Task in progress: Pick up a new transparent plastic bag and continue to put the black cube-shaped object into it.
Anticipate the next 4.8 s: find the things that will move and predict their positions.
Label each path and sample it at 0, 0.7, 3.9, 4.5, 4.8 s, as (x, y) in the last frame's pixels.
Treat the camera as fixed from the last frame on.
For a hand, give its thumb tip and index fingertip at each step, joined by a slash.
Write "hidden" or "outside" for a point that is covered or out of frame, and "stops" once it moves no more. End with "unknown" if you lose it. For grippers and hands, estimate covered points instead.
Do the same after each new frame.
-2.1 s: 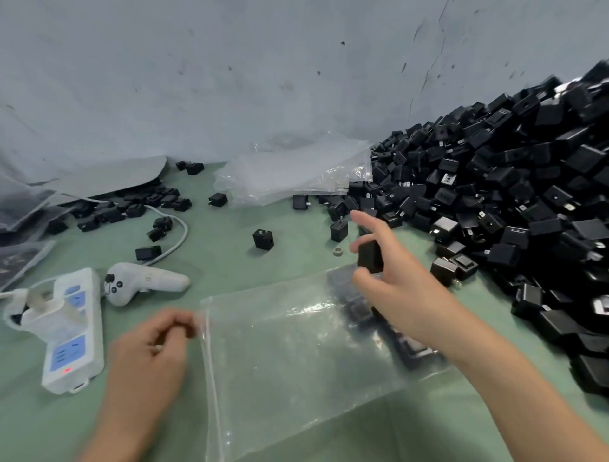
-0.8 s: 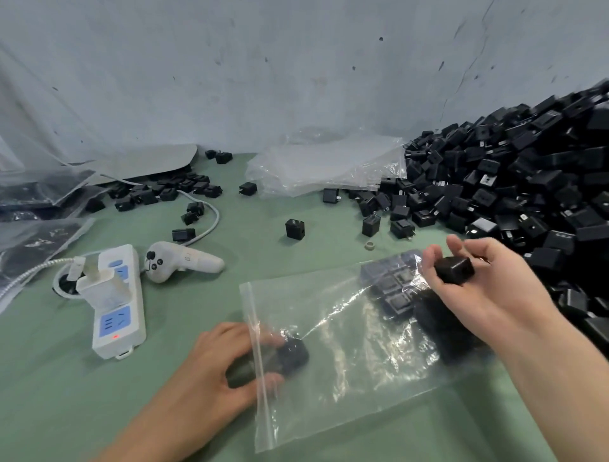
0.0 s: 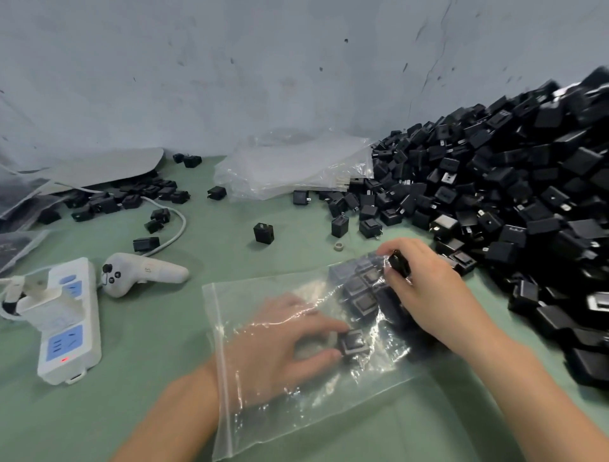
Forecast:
black cube charger: (353, 343) (374, 322) (383, 325) stops
black cube charger: (399, 264) (395, 273) (393, 354) (399, 348) (399, 348)
left hand: (341, 350)/(349, 322) (377, 335)/(351, 337) (393, 378)/(389, 369) (385, 345)/(371, 331) (321, 321)/(330, 335)
right hand: (387, 270)/(376, 256) (390, 276)/(372, 256) (376, 255)/(356, 246) (390, 278)/(379, 273) (398, 263)/(393, 241)

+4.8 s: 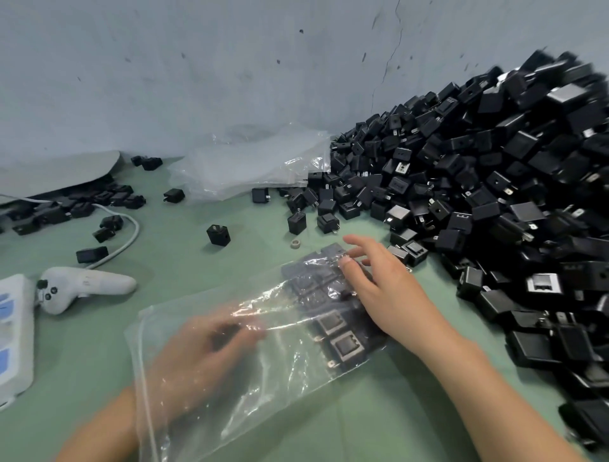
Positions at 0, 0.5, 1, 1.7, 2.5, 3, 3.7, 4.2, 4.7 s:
clear zip bag with black chargers: (257, 354) (282, 342) (282, 342) (282, 342) (282, 342) (282, 342) (282, 342) (270, 349) (266, 346)
handful of black cube chargers: hidden hidden hidden (317, 198) (234, 240) (272, 249) (317, 259) (336, 261) (351, 261)
black cube charger: hidden hidden hidden hidden hidden hidden (113, 314) (168, 346) (181, 346)
left hand: (263, 324)/(270, 338) (153, 233)/(163, 238) (339, 214)/(314, 183) (339, 210)/(324, 190) (229, 203)/(263, 210) unknown
right hand: (344, 258)/(341, 236) (380, 239)/(366, 227) (411, 206)/(398, 190) (399, 206)/(384, 191) (288, 232)/(270, 226) unknown

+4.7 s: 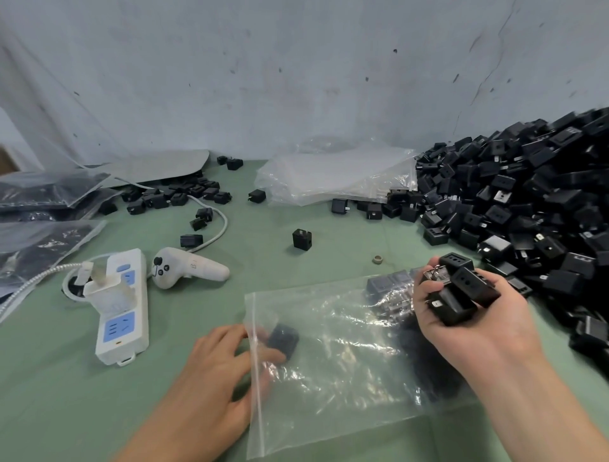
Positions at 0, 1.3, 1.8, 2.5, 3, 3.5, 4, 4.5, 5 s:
clear zip bag with black chargers: (352, 357) (351, 355) (352, 356) (354, 357) (353, 357) (352, 353) (351, 353) (353, 357) (382, 357)
handful of black cube chargers: (457, 289) (459, 279) (464, 278) (475, 280) (471, 279) (460, 285) (462, 286) (452, 289) (370, 316)
black cube charger: (283, 341) (323, 321) (331, 312) (342, 300) (343, 300) (356, 292) stops
left hand: (274, 374)/(285, 368) (322, 334)/(332, 320) (308, 332)/(319, 329) (334, 337)/(338, 311) (339, 332)/(340, 326) (341, 324)/(349, 318) (358, 336)/(366, 296) (290, 335)/(309, 340) (374, 317)/(374, 281)
right hand: (459, 266)/(433, 251) (462, 258)/(439, 245) (466, 258)/(442, 244) (475, 259)/(455, 244) (471, 258)/(449, 244) (460, 262)/(439, 249) (461, 263)/(437, 251) (452, 267)/(428, 254) (360, 282)/(346, 276)

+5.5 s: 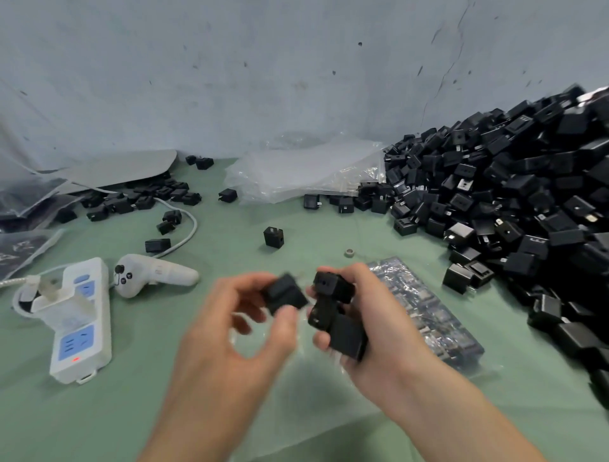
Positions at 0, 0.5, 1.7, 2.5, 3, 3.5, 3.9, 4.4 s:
clear zip bag with black chargers: (347, 352) (326, 356) (328, 351) (330, 350) (324, 359) (324, 359) (324, 359) (311, 360)
handful of black cube chargers: (335, 314) (401, 285) (414, 293) (414, 290) (388, 287) (318, 326) (383, 288) (407, 286)
black cube charger: (285, 295) (256, 346) (328, 318) (340, 305) (338, 305) hidden hidden hidden
black cube charger: (333, 286) (401, 261) (415, 270) (414, 268) (385, 254) (289, 302) (181, 336) (258, 353)
left hand: (290, 318)/(281, 288) (264, 364)/(260, 338) (334, 332)/(334, 322) (324, 320)/(343, 321) (190, 310)/(217, 314) (278, 305)/(296, 292) (172, 335)/(180, 328) (255, 377)/(262, 345)
right hand: (324, 276)/(311, 277) (398, 254)/(378, 253) (410, 264)/(391, 259) (409, 261)/(393, 256) (401, 227)/(357, 251) (284, 295)/(274, 276) (374, 249)/(356, 239) (398, 251)/(390, 242)

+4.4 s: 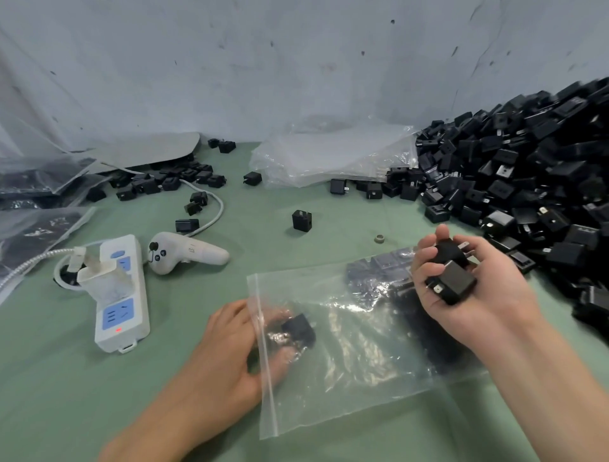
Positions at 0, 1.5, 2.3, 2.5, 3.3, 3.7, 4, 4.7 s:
clear zip bag with black chargers: (360, 338) (363, 336) (387, 338) (387, 338) (366, 337) (359, 331) (358, 332) (349, 339)
handful of black cube chargers: (451, 271) (455, 269) (382, 337) (371, 325) (440, 251) (422, 256) (414, 265) (416, 268)
black cube charger: (298, 331) (384, 306) hidden hidden hidden hidden hidden hidden
black cube charger: hidden hidden (328, 273) (296, 286) (319, 348) (353, 341) (386, 338) (395, 336)
left hand: (296, 354)/(300, 324) (380, 315)/(375, 309) (307, 272)/(338, 281) (289, 294)/(304, 286) (306, 380)/(307, 332) (347, 353)/(355, 328) (387, 351)/(396, 327) (381, 344)/(376, 346)
right hand: (441, 235)/(434, 225) (452, 234)/(440, 231) (328, 291)/(320, 241) (313, 306)/(306, 253) (441, 247)/(433, 227) (418, 267)/(407, 234) (413, 274)/(398, 243) (415, 277)/(401, 246)

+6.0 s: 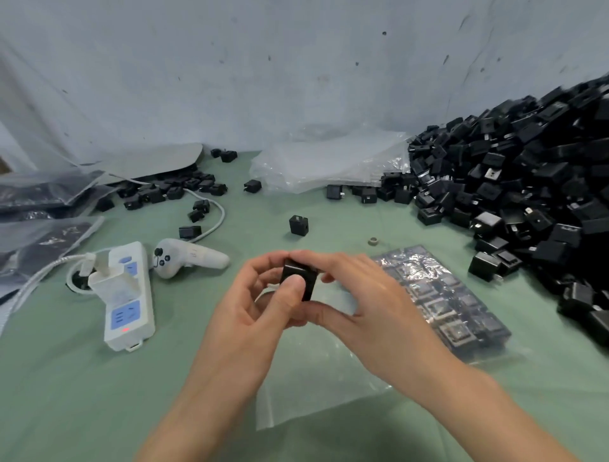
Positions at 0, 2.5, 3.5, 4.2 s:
clear zip bag with black chargers: (371, 333) (357, 335) (407, 308) (407, 308)
handful of black cube chargers: (299, 280) (391, 364) hidden hidden
left hand: (301, 283)/(304, 258) (387, 375)/(361, 359) (499, 260)/(489, 208) (512, 254)/(489, 239)
right hand: (294, 308)/(286, 254) (379, 228)/(360, 216) (569, 245)/(566, 223) (580, 249)/(582, 229)

